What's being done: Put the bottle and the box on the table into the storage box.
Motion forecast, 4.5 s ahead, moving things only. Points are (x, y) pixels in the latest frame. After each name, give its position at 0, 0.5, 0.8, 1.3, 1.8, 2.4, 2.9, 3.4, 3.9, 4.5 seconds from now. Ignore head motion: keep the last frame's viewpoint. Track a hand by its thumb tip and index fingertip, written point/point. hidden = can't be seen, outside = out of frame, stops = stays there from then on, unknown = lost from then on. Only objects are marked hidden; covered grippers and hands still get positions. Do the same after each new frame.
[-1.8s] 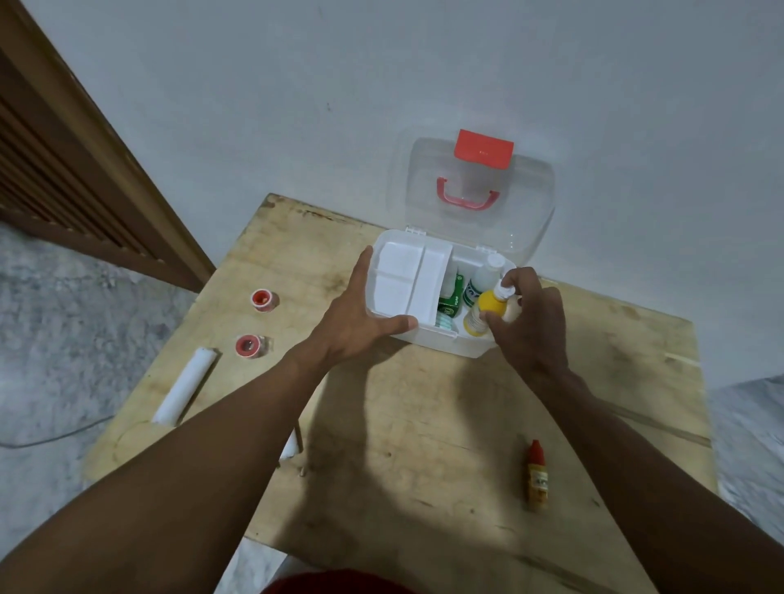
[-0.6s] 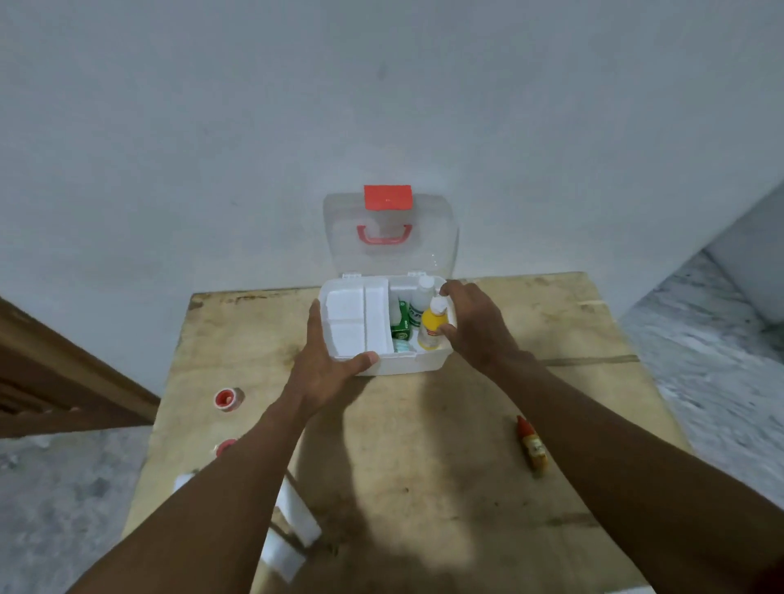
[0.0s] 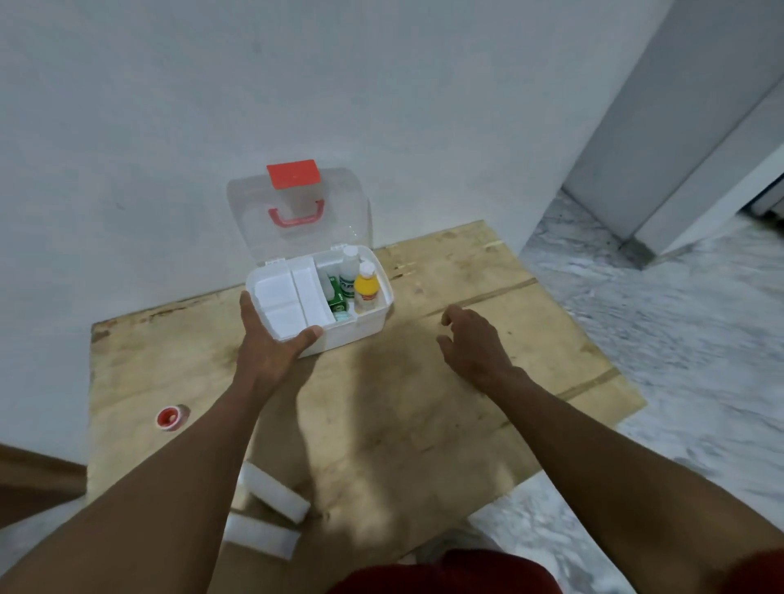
small bottle with red cap: (470, 362) (467, 359) (437, 321) (359, 280) (353, 288) hidden hidden hidden (352, 301) (353, 302)
left hand: (319, 328)/(257, 286) (318, 328)/(255, 288) (318, 328)/(257, 286) (320, 326)/(267, 287) (319, 326)/(261, 285) (319, 327)/(264, 286) (319, 329)/(264, 286) (318, 327)/(262, 286) (319, 327)/(263, 286) (324, 324)/(275, 285)
right hand: (439, 335)/(445, 322) (469, 359)/(463, 349) (432, 332)/(427, 300) (359, 284)/(357, 265) (347, 291)/(351, 280) (350, 290)/(351, 290) (347, 293)/(352, 293) (353, 292)/(354, 296) (363, 279)/(363, 284) (372, 325)/(357, 254)

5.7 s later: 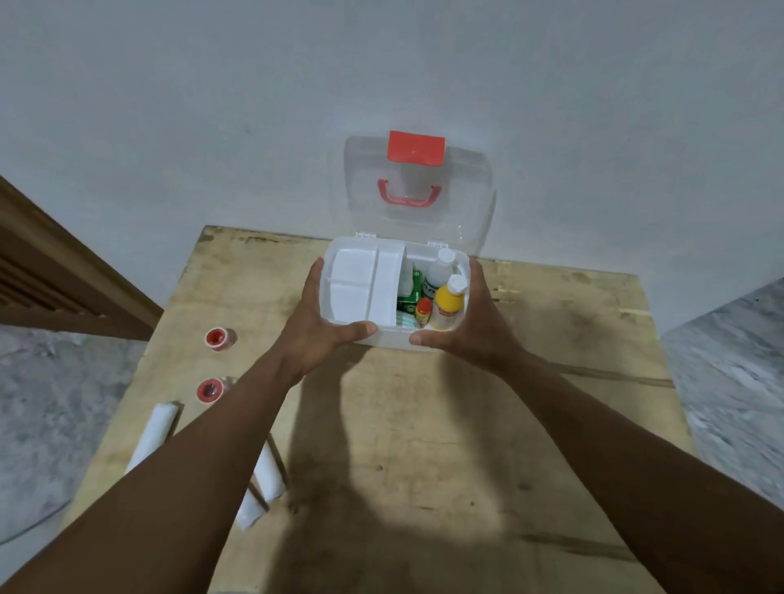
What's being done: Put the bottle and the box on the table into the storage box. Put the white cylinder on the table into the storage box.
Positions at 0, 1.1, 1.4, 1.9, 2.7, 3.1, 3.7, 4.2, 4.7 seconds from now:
pair of white gauze rolls: (260, 489) (239, 454) (243, 446) (257, 431) (324, 355) (396, 288) (427, 286) (442, 299) (435, 313)
left hand: (376, 325)/(346, 263) (272, 454)/(247, 446) (273, 443)/(195, 453) (257, 439)/(220, 407) (348, 343)/(318, 314) (411, 282)/(357, 236) (429, 281)/(428, 256) (428, 312)/(458, 286) (415, 320)/(452, 309)
right hand: (406, 337)/(449, 260) (413, 336)/(460, 259) (416, 337)/(457, 262) (411, 338)/(457, 260) (417, 339)/(468, 254) (424, 337)/(471, 254) (419, 335)/(459, 255) (416, 334)/(448, 251) (420, 337)/(447, 249)

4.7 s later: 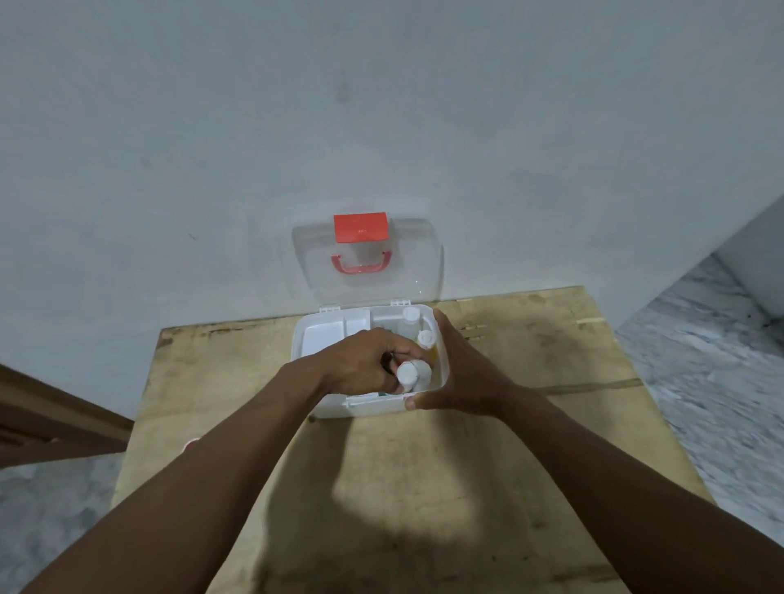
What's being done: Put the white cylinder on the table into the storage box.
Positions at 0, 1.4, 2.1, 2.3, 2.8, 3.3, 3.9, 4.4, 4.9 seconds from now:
white gauze roll: outside outside outside outside outside (144, 590) (199, 491) (356, 338) (359, 353)
left hand: (396, 388)/(429, 367) (412, 378)/(432, 355) (354, 382)/(338, 356) (311, 435)/(291, 409) (219, 560)/(183, 545) (172, 588)/(122, 588) (219, 490)/(193, 481) (369, 336)/(352, 316) (371, 343)/(356, 313)
right hand: (405, 401)/(410, 309) (402, 404)/(413, 308) (403, 407)/(420, 312) (405, 407)/(416, 316) (405, 405)/(419, 325) (410, 420)/(409, 330) (407, 409)/(414, 326) (413, 408)/(426, 308) (414, 399)/(429, 303)

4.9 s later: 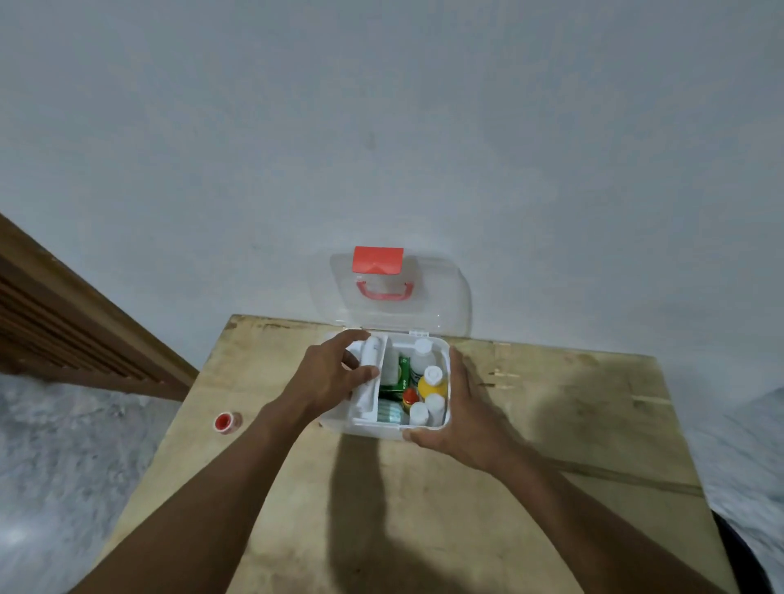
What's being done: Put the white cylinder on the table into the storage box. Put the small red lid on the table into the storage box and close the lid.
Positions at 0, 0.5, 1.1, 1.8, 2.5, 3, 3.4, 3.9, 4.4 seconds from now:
small red and white tape roll: (225, 423) (225, 423) (225, 423) (225, 423) (227, 419) (244, 382) (340, 345) (342, 351) (342, 353)
left hand: (377, 367)/(373, 336) (381, 374)/(371, 341) (375, 369)/(355, 329) (214, 514)/(191, 495) (257, 426)/(211, 413) (256, 385)/(240, 369) (340, 357)/(341, 332) (344, 360)/(336, 334) (360, 376)/(337, 344)
right hand: (402, 432)/(444, 340) (400, 433)/(441, 343) (401, 434)/(442, 344) (401, 439)/(424, 356) (367, 456)/(394, 358) (399, 438)/(416, 351) (400, 439)/(428, 352) stops

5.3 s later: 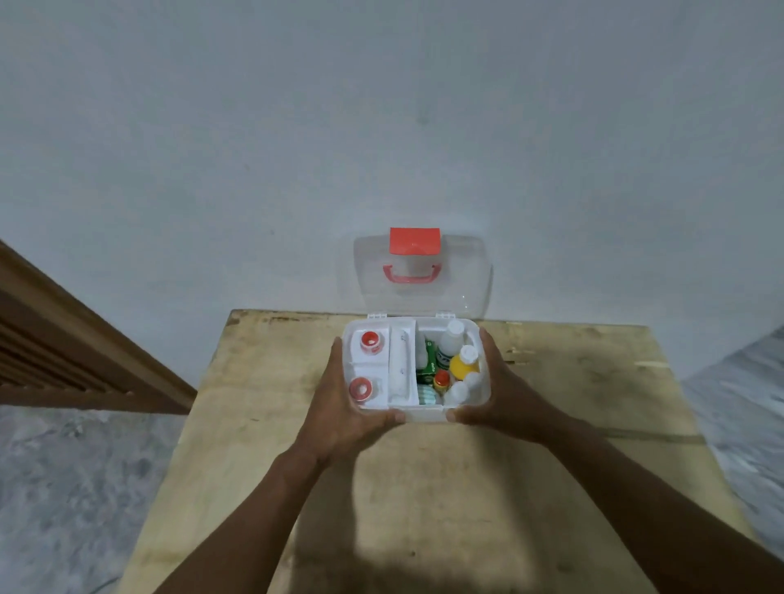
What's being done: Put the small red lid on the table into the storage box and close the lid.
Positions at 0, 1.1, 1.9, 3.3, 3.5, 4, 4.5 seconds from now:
left hand: (408, 414)/(377, 340) (405, 413)/(363, 342) (393, 416)/(358, 347) (382, 397)/(347, 335) (386, 398)/(347, 336) (397, 403)/(351, 340) (399, 398)/(348, 342)
right hand: (442, 416)/(459, 326) (427, 255)/(433, 240) (432, 407)/(434, 391) (425, 408)/(477, 359) (421, 403)/(472, 359) (413, 410)/(471, 360) (417, 398)/(473, 353)

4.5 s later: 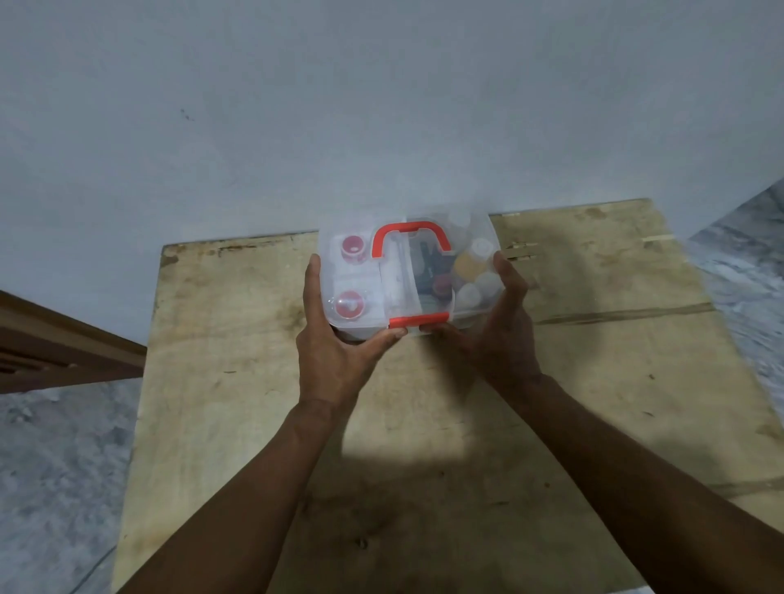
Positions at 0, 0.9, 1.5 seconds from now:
clear plastic storage box with red handle and latch: (410, 276) (400, 247) (394, 238)
left hand: (403, 318)/(327, 262) (399, 298)/(322, 233) (391, 284)/(317, 222)
right hand: (425, 315)/(488, 250) (445, 270)/(447, 247) (425, 263)/(437, 224)

